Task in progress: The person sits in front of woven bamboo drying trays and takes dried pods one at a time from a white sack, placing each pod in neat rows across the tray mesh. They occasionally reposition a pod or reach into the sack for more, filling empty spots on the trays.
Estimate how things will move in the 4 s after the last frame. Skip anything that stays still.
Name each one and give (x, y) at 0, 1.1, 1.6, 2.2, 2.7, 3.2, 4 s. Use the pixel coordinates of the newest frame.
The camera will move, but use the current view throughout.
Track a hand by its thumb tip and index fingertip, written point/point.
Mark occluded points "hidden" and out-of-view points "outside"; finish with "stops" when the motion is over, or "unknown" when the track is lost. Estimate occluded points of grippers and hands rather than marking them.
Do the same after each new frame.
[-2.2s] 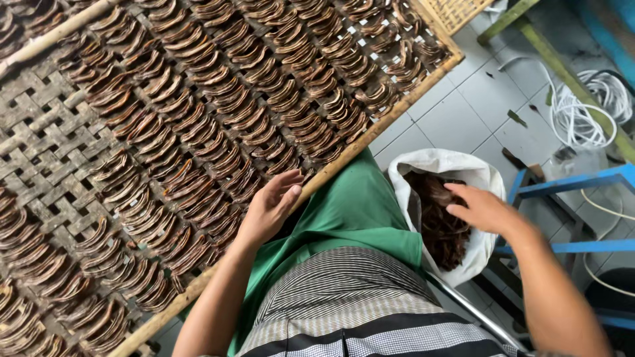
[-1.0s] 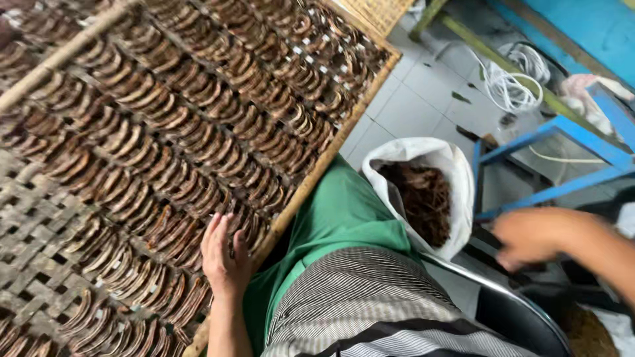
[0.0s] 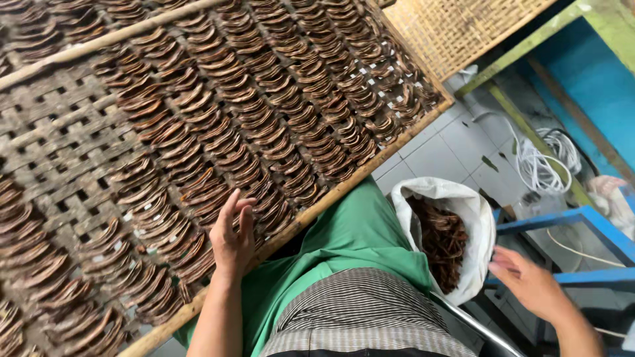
bunch of dried brown pods: (382, 127) (382, 127) (394, 118) (398, 114) (422, 100) (416, 123) (390, 100)
bunch of dried brown pods: hidden (354, 132) (354, 132) (354, 132) (346, 115) (349, 120) (345, 125)
left hand: (248, 208)/(238, 191) (274, 214)/(268, 198) (273, 226)/(269, 212) (342, 157)/(344, 141) (382, 119)/(381, 109) (382, 120)/(383, 111) (376, 103)/(376, 100)
right hand: (496, 273)/(500, 256) (441, 216)/(438, 200) (389, 106)/(388, 103) (405, 116)/(405, 109) (422, 104)/(425, 95) (419, 120)/(421, 115) (386, 105)/(393, 98)

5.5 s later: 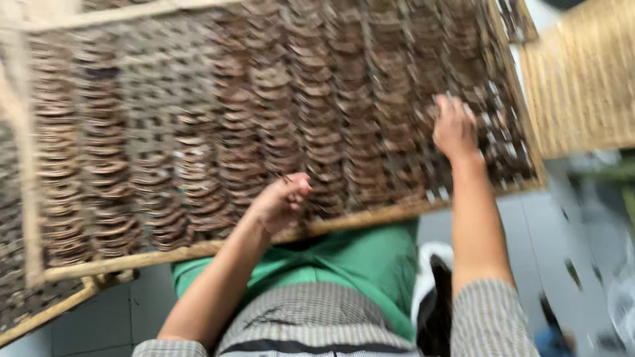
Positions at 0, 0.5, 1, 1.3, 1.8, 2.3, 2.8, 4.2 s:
bunch of dried brown pods: (437, 111) (412, 125) (397, 124) (324, 154) (276, 193) (276, 196) (278, 170) (267, 173)
bunch of dried brown pods: (295, 190) (281, 184) (252, 176) (284, 161) (261, 156) (232, 159) (271, 187) (236, 174)
left hand: (302, 183)/(304, 178) (270, 179)/(269, 172) (221, 175)/(224, 173) (254, 157)/(263, 159) (243, 163)/(251, 158) (217, 153)/(227, 161) (259, 202)/(265, 205) (207, 173)/(209, 173)
right hand: (440, 111)/(438, 95) (410, 127)/(412, 108) (378, 112)/(384, 115) (318, 137)/(320, 137) (264, 189)/(259, 177) (268, 196)/(266, 195) (264, 179)/(272, 164) (254, 179)/(261, 166)

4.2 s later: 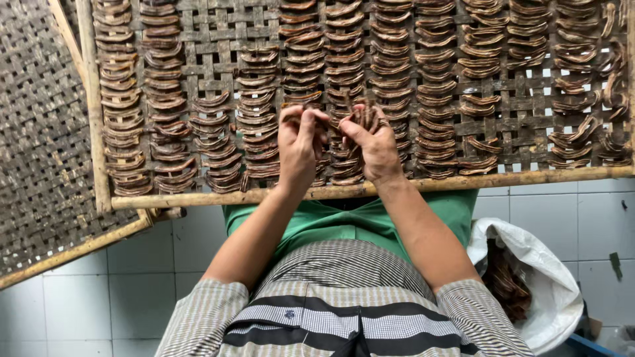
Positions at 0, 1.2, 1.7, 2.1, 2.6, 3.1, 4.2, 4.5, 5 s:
bunch of dried brown pods: (361, 121) (508, 312) hidden hidden hidden hidden hidden hidden hidden
bunch of dried brown pods: (312, 121) (495, 305) hidden hidden hidden hidden hidden hidden hidden
bunch of dried brown pods: (480, 105) (480, 105) (480, 105) (480, 105) (480, 105) (480, 105) (464, 106) (478, 107) (492, 137)
left hand: (305, 114)/(307, 114) (484, 320)/(485, 301) (508, 268)/(521, 254) (490, 260)/(522, 248) (482, 268)/(512, 252) (536, 353)/(596, 354) (291, 145)/(276, 125) (292, 142)/(279, 121) (303, 145)/(293, 125)
right hand: (348, 126)/(356, 112) (520, 328)/(530, 311) (507, 294)/(520, 274) (497, 279)/(520, 274) (473, 330)/(507, 303) (515, 291)/(531, 277) (476, 103)/(478, 96) (495, 102)/(500, 89) (495, 133)/(498, 122)

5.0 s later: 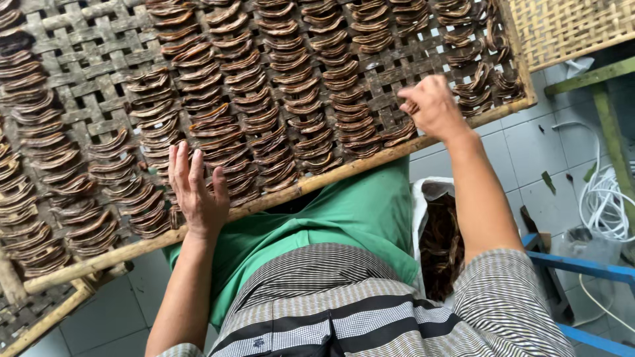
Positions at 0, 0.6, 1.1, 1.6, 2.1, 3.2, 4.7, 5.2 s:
bunch of dried brown pods: (409, 105) (413, 127) (448, 108) (435, 106) (379, 113) (353, 118) (355, 66) (330, 44)
bunch of dried brown pods: (347, 97) (347, 97) (359, 92) (366, 83) (361, 111) (305, 96) (297, 65) (296, 48)
left hand: (219, 167)/(197, 151) (319, 155)/(323, 132) (362, 110)/(372, 86) (373, 93)/(375, 84) (367, 99)/(370, 100) (312, 103)/(314, 96) (309, 79)/(308, 75) (300, 51)/(291, 37)
right hand: (405, 103)/(404, 92) (424, 124)/(409, 114) (464, 101)/(463, 96) (450, 94)/(445, 93) (401, 95)/(397, 95) (362, 113)/(354, 106) (344, 68)/(350, 52) (335, 49)/(328, 36)

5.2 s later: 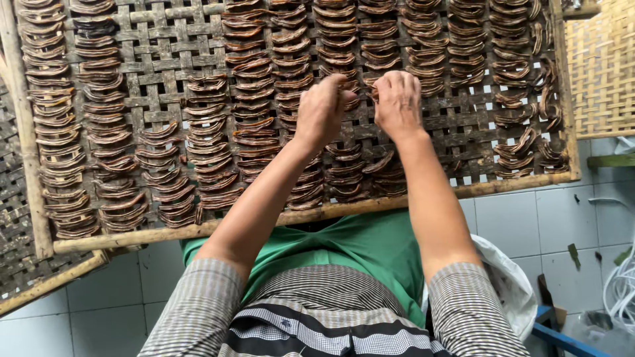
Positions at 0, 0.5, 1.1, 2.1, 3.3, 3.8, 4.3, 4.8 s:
bunch of dried brown pods: (377, 87) (386, 103) (371, 122) (333, 85) (383, 124) (386, 126) (383, 125) (462, 246)
bunch of dried brown pods: (344, 89) (343, 93) (313, 104) outside outside outside outside (456, 240)
left hand: (348, 97)/(342, 82) (347, 103)/(350, 93) (335, 115)/(323, 89) outside outside outside outside (462, 223)/(458, 216)
right hand: (381, 97)/(378, 85) (384, 108)/(383, 98) (366, 121)/(362, 111) (325, 86)/(329, 77) (385, 116)/(387, 104) (385, 119)/(387, 107) (389, 106)/(388, 97) (448, 245)/(456, 229)

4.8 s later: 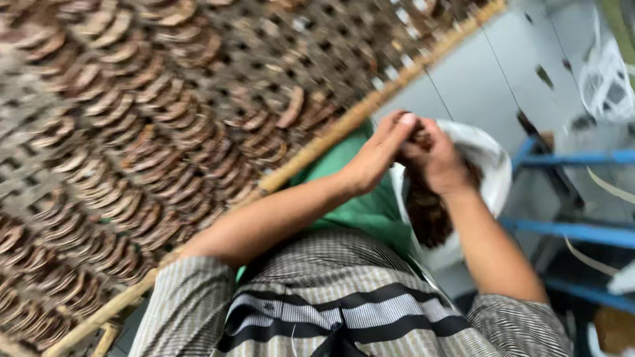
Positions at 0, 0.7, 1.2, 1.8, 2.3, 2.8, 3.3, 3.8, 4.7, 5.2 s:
bunch of dried brown pods: (421, 139) (452, 194) hidden hidden hidden hidden hidden hidden hidden hidden
bunch of dried brown pods: (407, 141) (427, 195) hidden hidden hidden hidden hidden hidden hidden hidden
bunch of dried brown pods: hidden (313, 123) (313, 123) (300, 115) (299, 134) (275, 136) (255, 152) (250, 138) (335, 109) (283, 133)
bunch of dried brown pods: hidden (258, 127) (258, 127) (258, 127) (254, 121) (236, 111) (219, 134) (240, 139) (272, 144) (262, 137)
left hand: (404, 121)/(402, 113) (418, 215)/(400, 188) (396, 188)/(385, 157) (220, 216)/(208, 206) (250, 151)/(245, 140) (224, 131)/(220, 120) (201, 147)/(195, 146) (221, 157)/(217, 146) (285, 173)/(267, 159) (257, 144)/(260, 140)
right hand: (405, 147)/(408, 125) (470, 166)/(484, 155) (460, 185)/(466, 174) (292, 109)/(291, 102) (288, 140)/(286, 137) (265, 150)/(251, 137) (256, 156)/(244, 159) (237, 142)/(240, 135) (320, 120)/(323, 106) (279, 147)/(278, 143)

